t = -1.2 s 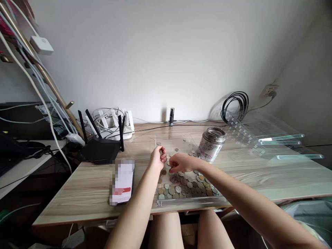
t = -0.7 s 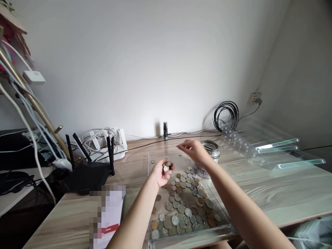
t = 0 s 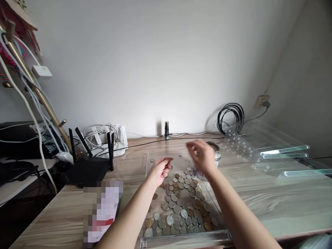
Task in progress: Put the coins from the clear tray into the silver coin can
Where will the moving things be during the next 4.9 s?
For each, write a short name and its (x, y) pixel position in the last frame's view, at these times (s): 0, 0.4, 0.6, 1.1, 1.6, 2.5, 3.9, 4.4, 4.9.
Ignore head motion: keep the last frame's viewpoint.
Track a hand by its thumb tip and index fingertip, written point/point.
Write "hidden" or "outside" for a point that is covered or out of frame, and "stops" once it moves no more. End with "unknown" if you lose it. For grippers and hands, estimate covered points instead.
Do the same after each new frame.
handful of coins: (168, 166) (168, 169) (163, 168) (167, 168) (169, 171) (168, 170) (166, 172) (168, 173) (164, 168)
left hand: (170, 159)/(173, 159) (169, 157)/(172, 163) (164, 163)/(165, 163) (170, 161)/(173, 165) (173, 163)/(176, 167) (172, 164)/(174, 165) (170, 170)/(173, 164) (174, 161)/(175, 171) (167, 165)/(171, 164)
right hand: (189, 146)/(186, 146) (185, 152)/(179, 150) (210, 143)/(208, 142) (192, 147)/(188, 144) (185, 152)/(180, 151) (173, 163)/(170, 165) (211, 145)/(208, 144) (179, 157)/(175, 158) (210, 144)/(209, 143)

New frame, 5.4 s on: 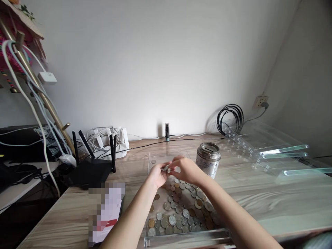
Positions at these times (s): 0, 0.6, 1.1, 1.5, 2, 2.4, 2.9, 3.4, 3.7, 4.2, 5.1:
silver coin: hidden hidden hidden hidden hidden hidden (167, 168) (169, 165) (184, 158) (207, 148) hidden
left hand: (168, 165)/(170, 162) (167, 163)/(172, 163) (162, 156)/(173, 160) (168, 162)/(175, 163) (167, 162)/(175, 163) (161, 154)/(173, 157) (161, 159)/(173, 162) (159, 155)/(173, 158) (163, 154)/(178, 157) (156, 153)/(167, 154) unknown
right hand: (174, 170)/(171, 172) (209, 146)/(207, 146) (176, 162)/(172, 159) (185, 152)/(182, 152) (210, 147)/(209, 147) (167, 172)/(167, 171) (211, 144)/(212, 145) (180, 158)/(175, 155) (174, 163)/(170, 165) (210, 147)/(208, 148) (196, 217)/(187, 200)

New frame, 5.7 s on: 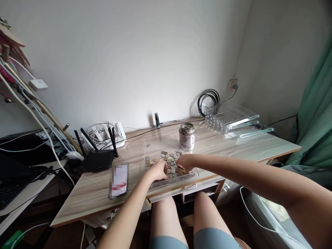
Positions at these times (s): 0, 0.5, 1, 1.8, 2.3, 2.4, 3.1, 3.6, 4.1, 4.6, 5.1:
handful of mixed coins: hidden hidden hidden (162, 163) (169, 162) (168, 160) (153, 162) (155, 164) (156, 165) (159, 153) (156, 144)
left hand: (167, 180)/(168, 171) (167, 180)/(169, 176) (171, 177)/(172, 175) (162, 156)/(163, 156) (166, 156)/(168, 154) (165, 155)/(166, 153) (154, 157)/(153, 155) (157, 158)/(156, 156) (157, 159)/(156, 156) (159, 148)/(160, 147) (159, 141)/(159, 141)
right hand: (191, 173)/(182, 169) (193, 172)/(191, 172) (194, 173)/(192, 172) (190, 173)/(188, 173) (177, 158)/(173, 158) (171, 152)/(166, 152) (184, 173)/(183, 175) (192, 170)/(190, 173) (184, 173)/(187, 173) (161, 147)/(159, 150) (159, 137)/(157, 139)

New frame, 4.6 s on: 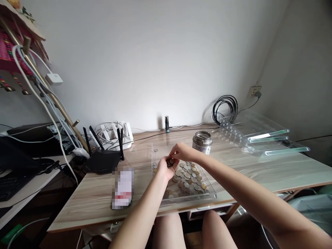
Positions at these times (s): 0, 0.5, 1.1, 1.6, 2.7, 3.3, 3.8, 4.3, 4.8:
handful of mixed coins: (170, 163) (167, 152) (173, 159) (172, 158) (168, 155) (170, 156) (161, 153) (169, 155) (173, 159)
left hand: (170, 157)/(171, 156) (170, 148)/(170, 149) (180, 153)/(179, 157) (180, 150)/(179, 155) (171, 149)/(176, 150) (174, 147)/(178, 149) (164, 149)/(165, 146) (171, 152)/(174, 149) (178, 151)/(177, 151)
right hand: (173, 157)/(170, 160) (171, 145)/(169, 147) (204, 135)/(202, 136) (177, 149)/(173, 151) (189, 136)/(187, 136) (181, 140)/(179, 141) (201, 133)/(201, 136) (188, 136)/(186, 137) (186, 142)/(183, 142)

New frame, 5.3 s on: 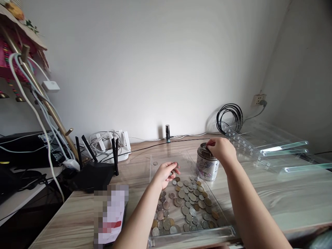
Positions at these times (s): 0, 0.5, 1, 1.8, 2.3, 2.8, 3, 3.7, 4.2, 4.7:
left hand: (178, 163)/(179, 168) (174, 163)/(178, 165) (175, 169)/(178, 165) (173, 170)/(177, 166) (177, 167)/(180, 168) (177, 160)/(182, 169) (178, 162)/(181, 168) (177, 163)/(180, 167) (173, 171)/(177, 166) (175, 169)/(178, 165)
right hand: (210, 147)/(207, 147) (178, 164)/(176, 164) (210, 147)/(207, 146) (196, 147)/(193, 147) (199, 146)/(197, 146) (177, 162)/(177, 165) (186, 153)/(184, 156) (188, 152)/(185, 152) (203, 144)/(201, 145) (206, 145)/(204, 145)

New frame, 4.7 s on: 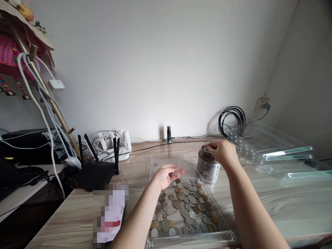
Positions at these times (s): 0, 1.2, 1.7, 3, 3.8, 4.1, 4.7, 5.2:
left hand: (175, 170)/(178, 166) (170, 160)/(178, 163) (168, 160)/(177, 163) (169, 159)/(174, 161) (177, 203)/(180, 194) (181, 226)/(183, 212) (187, 234)/(192, 231) (183, 237)/(188, 238)
right hand: (207, 147)/(206, 147) (203, 145)/(201, 143) (183, 158)/(182, 160) (207, 146)/(209, 149) (188, 203)/(185, 199) (203, 229)/(189, 201) (212, 230)/(205, 226) (220, 227)/(216, 228)

